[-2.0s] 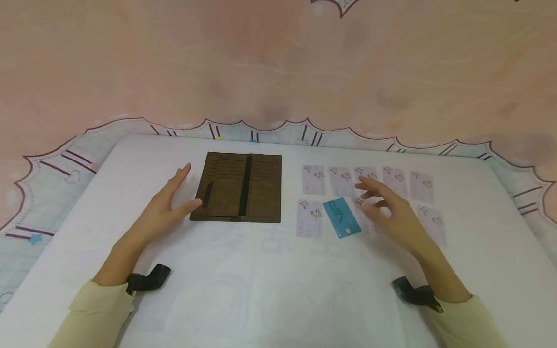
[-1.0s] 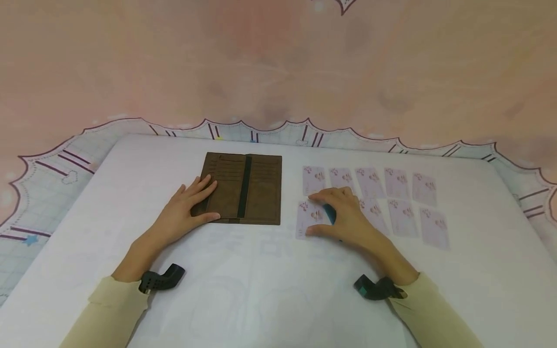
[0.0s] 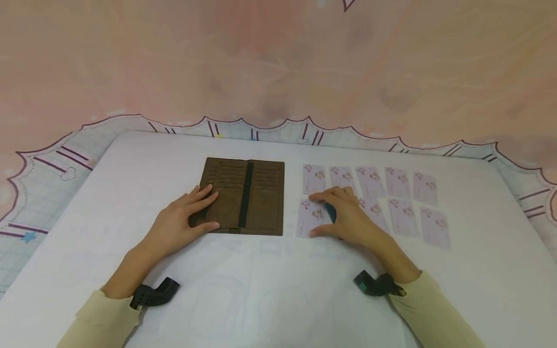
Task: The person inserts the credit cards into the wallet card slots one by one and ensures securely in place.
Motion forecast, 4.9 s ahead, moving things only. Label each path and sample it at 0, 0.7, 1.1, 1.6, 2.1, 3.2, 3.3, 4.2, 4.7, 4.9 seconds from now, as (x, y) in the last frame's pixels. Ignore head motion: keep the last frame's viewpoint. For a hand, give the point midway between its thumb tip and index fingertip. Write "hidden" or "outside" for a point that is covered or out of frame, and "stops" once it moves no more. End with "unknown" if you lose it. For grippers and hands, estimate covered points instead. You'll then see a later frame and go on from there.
pale pink patterned card: (311, 218) (313, 216) (312, 213) (308, 198) (285, 182) (241, 167) (241, 166) (240, 173) (237, 177) (236, 178)
right hand: (304, 216) (306, 214) (306, 205) (305, 184) (285, 168) (245, 156) (245, 156) (244, 162) (239, 167) (237, 168)

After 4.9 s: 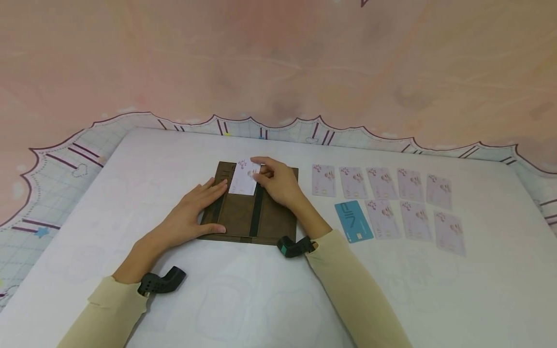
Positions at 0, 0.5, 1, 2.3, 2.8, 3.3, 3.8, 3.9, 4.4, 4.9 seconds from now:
pale pink patterned card: (245, 178) (242, 183) (242, 184) (240, 188) stops
right hand: (246, 167) (242, 174) (242, 177) (240, 185) (240, 188) stops

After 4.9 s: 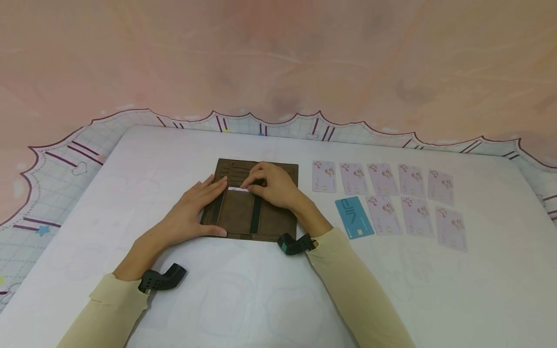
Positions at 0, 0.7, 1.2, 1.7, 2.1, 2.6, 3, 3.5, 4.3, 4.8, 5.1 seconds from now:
pale pink patterned card: (324, 176) (324, 176) (324, 176) (324, 176) (324, 176) (326, 175) (325, 173) (324, 171) (299, 154) (276, 154) (265, 154)
right hand: (240, 188) (262, 168) (310, 164) (320, 171) (319, 175) (320, 174) (317, 171) (318, 160) (300, 143) (279, 143) (268, 145)

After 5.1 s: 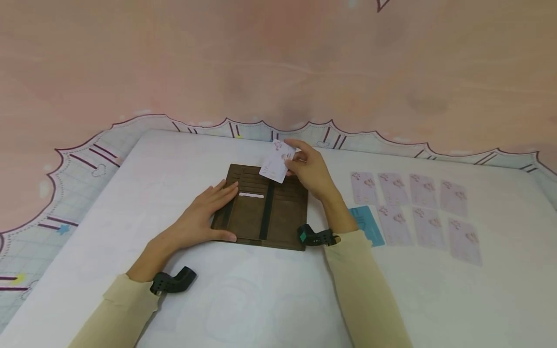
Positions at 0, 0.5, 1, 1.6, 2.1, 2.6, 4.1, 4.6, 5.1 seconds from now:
pale pink patterned card: (277, 161) (266, 162) (262, 168) (258, 173) (256, 176) (256, 178) stops
right hand: (279, 152) (270, 155) (264, 160) (261, 164) (258, 166) (256, 169) (254, 174) stops

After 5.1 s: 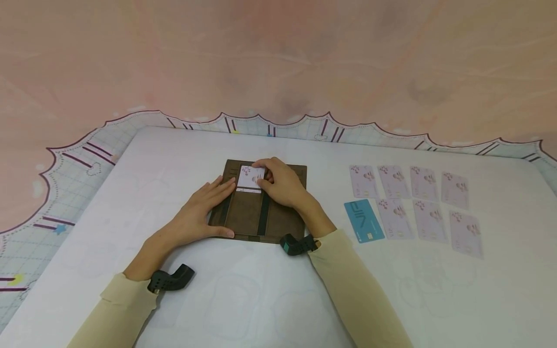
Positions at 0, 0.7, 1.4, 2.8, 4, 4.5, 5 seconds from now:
right hand: (250, 173) (250, 174) (250, 175) (250, 181) (249, 182) (255, 174) (310, 162)

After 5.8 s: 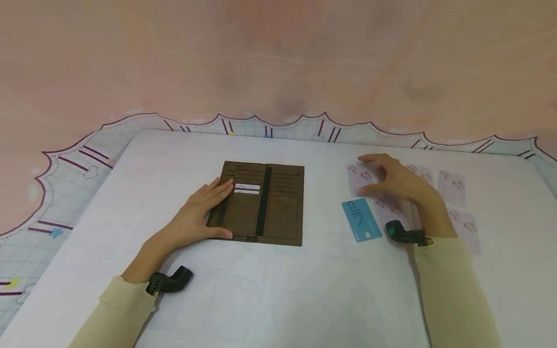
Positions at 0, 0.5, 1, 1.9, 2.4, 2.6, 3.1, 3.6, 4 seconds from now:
pale pink patterned card: (360, 179) (360, 179) (363, 178) (348, 165) (319, 154) (303, 155) (283, 156) (260, 158) (257, 162)
right hand: (352, 175) (353, 179) (351, 177) (345, 152) (319, 142) (305, 143) (287, 144) (264, 147) (261, 152)

